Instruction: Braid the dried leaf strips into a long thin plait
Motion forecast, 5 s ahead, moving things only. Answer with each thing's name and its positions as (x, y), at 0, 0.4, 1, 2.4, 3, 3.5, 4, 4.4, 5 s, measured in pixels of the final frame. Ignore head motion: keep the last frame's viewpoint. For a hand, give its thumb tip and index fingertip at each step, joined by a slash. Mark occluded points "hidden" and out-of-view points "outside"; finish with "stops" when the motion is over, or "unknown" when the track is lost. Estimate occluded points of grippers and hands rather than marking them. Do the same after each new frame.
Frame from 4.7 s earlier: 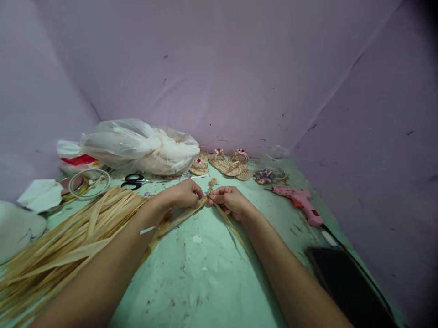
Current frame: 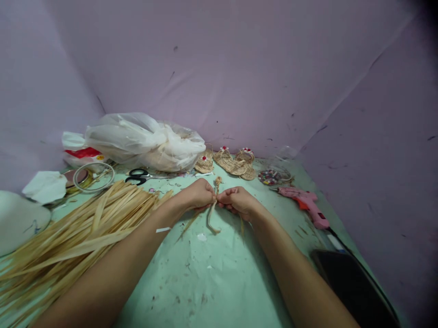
left hand: (212, 203)/(212, 206) (211, 202)/(211, 206) (213, 202)/(214, 203) (213, 202)/(211, 199) (215, 201)/(209, 199) (211, 203)/(212, 204) (219, 210)/(216, 207) (210, 190)/(210, 194) (215, 205)/(213, 208)

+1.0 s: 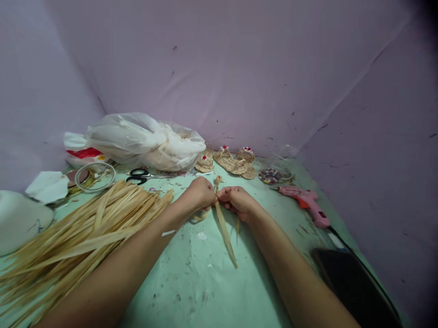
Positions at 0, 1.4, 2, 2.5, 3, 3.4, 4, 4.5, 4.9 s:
left hand: (214, 202)/(214, 202) (214, 201)/(211, 198) (215, 200)/(209, 198) (211, 202)/(212, 203) (219, 209)/(216, 206) (210, 189)/(210, 193) (215, 204)/(214, 207) (213, 202)/(211, 203) (209, 203)/(210, 203)
right hand: (220, 200)/(219, 199) (223, 203)/(221, 204) (221, 195)/(218, 198) (217, 203)/(218, 206) (218, 203)/(218, 203) (218, 202)/(217, 203) (223, 206)/(218, 207) (221, 210)/(218, 207) (209, 219)/(205, 215)

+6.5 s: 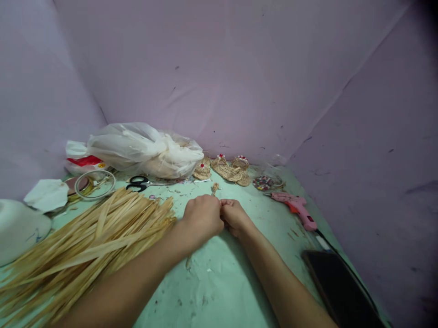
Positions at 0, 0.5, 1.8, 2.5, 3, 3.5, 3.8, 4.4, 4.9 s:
thin dried leaf plait with loose ends: (215, 194) (215, 194) (216, 204) (213, 207) (213, 206) (215, 195) (215, 204) stops
right hand: (217, 211)/(214, 209) (216, 214)/(215, 208) (223, 215)/(220, 215) (220, 203)/(221, 206) (217, 214)/(216, 215) (218, 215)/(216, 213) (216, 213)/(217, 213) (220, 214)/(219, 211) (219, 210)/(221, 210)

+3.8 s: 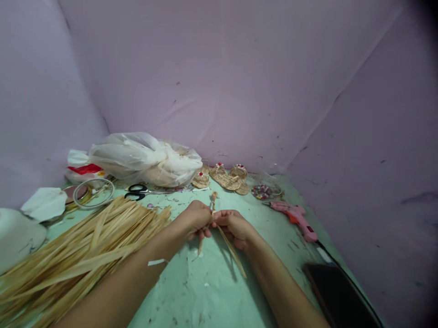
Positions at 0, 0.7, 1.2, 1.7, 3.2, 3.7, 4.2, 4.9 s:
left hand: (213, 217)/(214, 221) (214, 217)/(216, 223) (218, 219)/(217, 226) (207, 224)/(207, 227) (206, 225)/(205, 228) (214, 225)/(214, 227) (214, 224)/(211, 230) (208, 225)/(207, 225)
right hand: (214, 223)/(214, 223) (218, 224)/(216, 221) (217, 220)/(218, 220) (217, 224)/(212, 224) (215, 226)/(213, 228) (215, 225)/(214, 225) (215, 227)/(214, 229) (209, 241)/(208, 240)

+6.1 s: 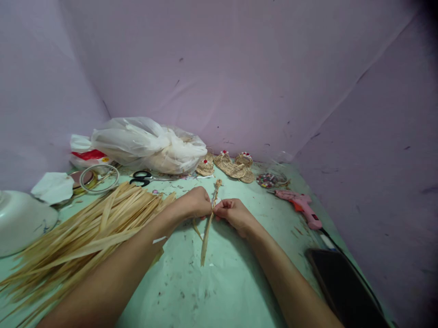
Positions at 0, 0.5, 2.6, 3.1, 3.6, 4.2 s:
thin dried leaf plait with loose ends: (213, 206) (218, 192) (216, 210) stops
single dried leaf strip: hidden hidden (219, 192) (230, 217) (226, 216) hidden
left hand: (208, 213)/(207, 216) (222, 221)/(219, 221) (215, 215)/(215, 217) stops
right hand: (216, 214)/(215, 215) (220, 215)/(217, 212) (209, 164)/(214, 170) (225, 213)/(225, 210) (228, 215)/(225, 215) (220, 215)/(220, 211)

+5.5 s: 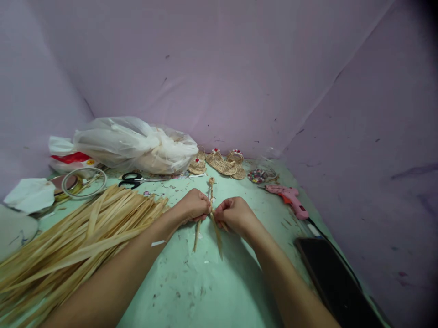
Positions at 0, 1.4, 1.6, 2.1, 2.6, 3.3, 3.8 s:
thin dried leaf plait with loose ends: (210, 206) (211, 204) (211, 205) (209, 205) (212, 191) (211, 206) (211, 206)
left hand: (207, 213)/(210, 214) (215, 210)/(215, 215) (214, 211)/(215, 217) (208, 212)/(202, 214) unknown
right hand: (216, 218)/(216, 219) (206, 208)/(216, 213) (207, 207)/(215, 213) (209, 214)/(214, 215) stops

